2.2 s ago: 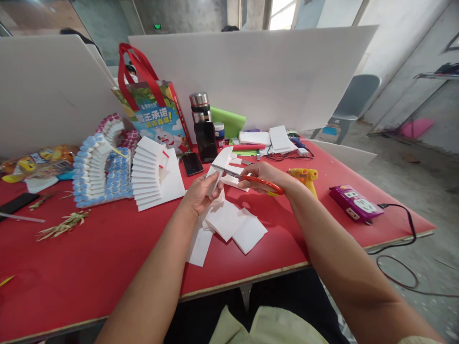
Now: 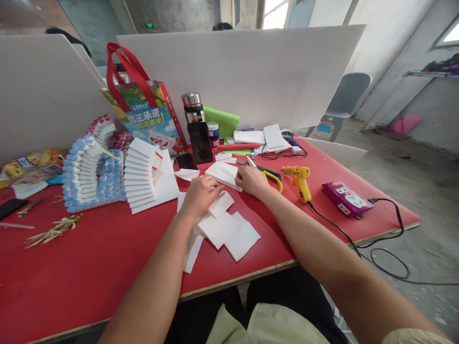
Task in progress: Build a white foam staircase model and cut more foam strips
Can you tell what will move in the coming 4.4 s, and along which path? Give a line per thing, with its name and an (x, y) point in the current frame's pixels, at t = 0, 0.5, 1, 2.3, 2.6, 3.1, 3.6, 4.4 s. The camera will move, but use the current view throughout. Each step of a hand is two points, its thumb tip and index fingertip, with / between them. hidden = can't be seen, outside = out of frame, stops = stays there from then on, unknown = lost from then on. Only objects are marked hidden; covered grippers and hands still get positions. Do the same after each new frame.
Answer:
white foam sheet: (224, 173) (224, 152) (216, 170) (224, 172) (229, 179) stops
left hand: (226, 186)/(222, 192) (214, 170)/(206, 162) (209, 173)/(207, 166) (211, 174)/(211, 165) (208, 178)/(211, 174) (200, 177)/(208, 180) (216, 179)/(211, 172) (207, 179)/(213, 180)
right hand: (239, 177)/(239, 180) (248, 150)/(251, 156) (246, 149)/(237, 162) (243, 166)/(241, 161) (248, 167)/(247, 163) (249, 168)/(248, 167) (250, 168)/(245, 170) (243, 171)/(243, 169)

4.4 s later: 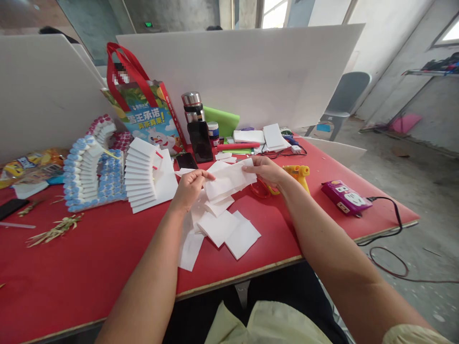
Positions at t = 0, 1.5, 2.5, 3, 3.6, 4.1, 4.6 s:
scissors with red and yellow handles: (265, 185) (265, 185) (265, 185) (265, 185) (265, 185) (265, 185) (258, 174)
white foam sheet: (230, 180) (230, 175) (235, 179) (232, 168) (232, 169) (225, 173) (217, 168)
left hand: (207, 178)/(213, 179) (214, 179)/(218, 176) (225, 190)/(217, 188) (224, 186)/(227, 175) (227, 186)/(229, 173) (228, 185)/(225, 169) (217, 178)/(214, 164)
right hand: (243, 170)/(242, 168) (248, 171)/(244, 167) (257, 173)/(250, 171) (250, 147)/(246, 156) (240, 159)/(254, 165) (245, 165)/(251, 168) (260, 183)/(259, 174)

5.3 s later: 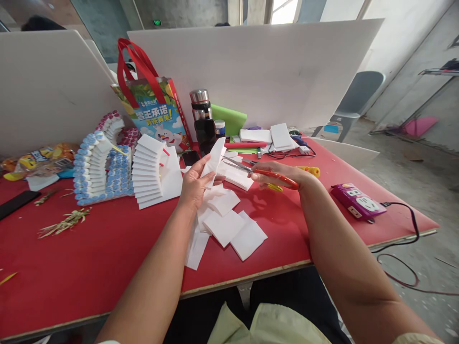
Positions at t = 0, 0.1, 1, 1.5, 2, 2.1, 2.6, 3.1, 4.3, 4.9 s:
scissors with red and yellow handles: (261, 173) (261, 173) (257, 175) (257, 175) (256, 175) (256, 175) (256, 174) (261, 168) (271, 187) (271, 187)
white foam sheet: (214, 161) (215, 161) (225, 165) (224, 164) (223, 165) (223, 165) (222, 165) (205, 173) (211, 163) (201, 178)
white foam sheet: (238, 177) (238, 177) (238, 177) (238, 177) (238, 177) (238, 177) (238, 177) (238, 177) (238, 177) (231, 171)
left hand: (217, 173)/(211, 154) (218, 173)/(212, 154) (226, 176)/(215, 155) (225, 176)/(213, 155) (225, 176)/(213, 155) (225, 176)/(212, 156) (225, 176)/(214, 155) (211, 168)/(203, 158) (209, 174)/(218, 166) (209, 177)/(215, 175)
right hand: (252, 180)/(256, 181) (252, 179)/(257, 180) (246, 180)/(252, 185) (245, 183)/(252, 185) (244, 184)/(250, 185) (244, 183)/(251, 185) (244, 184)/(263, 184) (249, 169)/(259, 171) (239, 183)/(243, 179) (245, 179)/(245, 180)

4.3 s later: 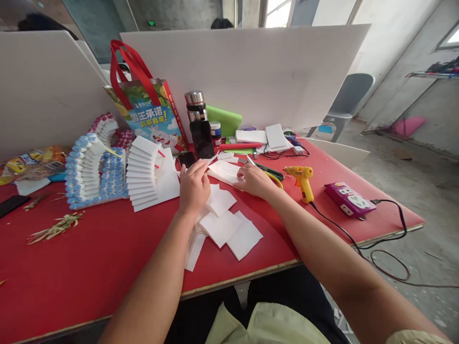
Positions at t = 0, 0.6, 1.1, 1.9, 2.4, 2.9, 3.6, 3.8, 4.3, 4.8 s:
white foam sheet: (207, 164) (196, 180) hidden hidden hidden hidden hidden hidden hidden hidden
white foam sheet: (226, 172) (225, 172) (224, 172) (209, 163) (218, 174) (224, 174) (234, 178) (234, 178) (236, 181) (231, 178)
left hand: (205, 175)/(214, 167) (204, 178)/(210, 176) (203, 172)/(210, 170) (214, 164)/(220, 170) (203, 171)/(209, 168) (210, 172)/(212, 173) (210, 177)/(214, 171) (207, 177)/(212, 175) (215, 178)/(213, 181) (218, 177)/(212, 174)
right hand: (235, 184)/(239, 179) (241, 180)/(241, 181) (237, 181)/(238, 182) (225, 176)/(224, 177) (251, 145)/(237, 159) (240, 169)/(238, 163) (248, 165)/(247, 162) (249, 162)/(249, 163) (253, 158)/(251, 165) (247, 165)/(245, 163)

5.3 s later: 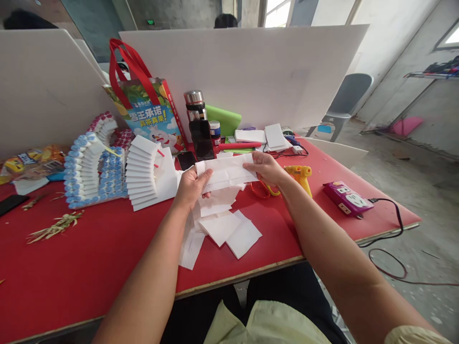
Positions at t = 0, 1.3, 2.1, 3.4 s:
white foam sheet: (227, 173) (229, 178) (236, 184) (235, 172)
left hand: (215, 171)/(212, 170) (208, 176)/(216, 181) (227, 199)/(237, 186) (230, 188)/(231, 169)
right hand: (244, 165)/(244, 161) (256, 172)/(251, 171) (258, 173)/(251, 172) (243, 156)/(247, 163)

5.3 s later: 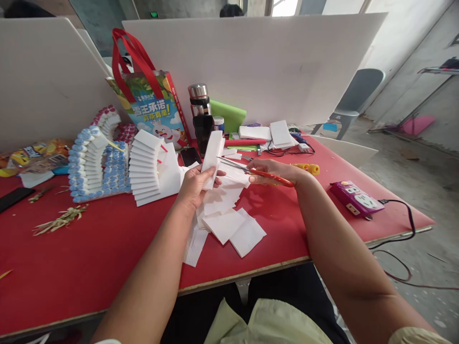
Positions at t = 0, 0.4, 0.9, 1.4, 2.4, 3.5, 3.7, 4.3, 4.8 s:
scissors with red and yellow handles: (257, 173) (254, 175) (253, 174) (253, 174) (266, 170) (271, 170) stops
white foam sheet: (212, 159) (220, 165) (221, 165) (220, 166) (198, 167) (193, 165) (193, 165) (188, 166) (188, 166)
white foam sheet: (235, 173) (235, 173) (235, 173) (235, 173) (235, 173) (235, 173) (228, 170) (239, 148) (215, 159)
left hand: (219, 168)/(218, 168) (226, 172)/(225, 173) (226, 172)/(226, 173) (225, 172)/(225, 173) (208, 166)/(192, 153) (203, 182)/(213, 172) (202, 182)/(212, 171) (223, 168)/(222, 167) (212, 163)/(207, 158)
right hand: (249, 181)/(248, 175) (246, 184)/(244, 178) (245, 183)/(245, 178) (246, 185)/(244, 178) (264, 171)/(266, 170) (249, 181)/(231, 172) (249, 187)/(228, 180) (260, 143)/(256, 144) (246, 148)/(237, 156)

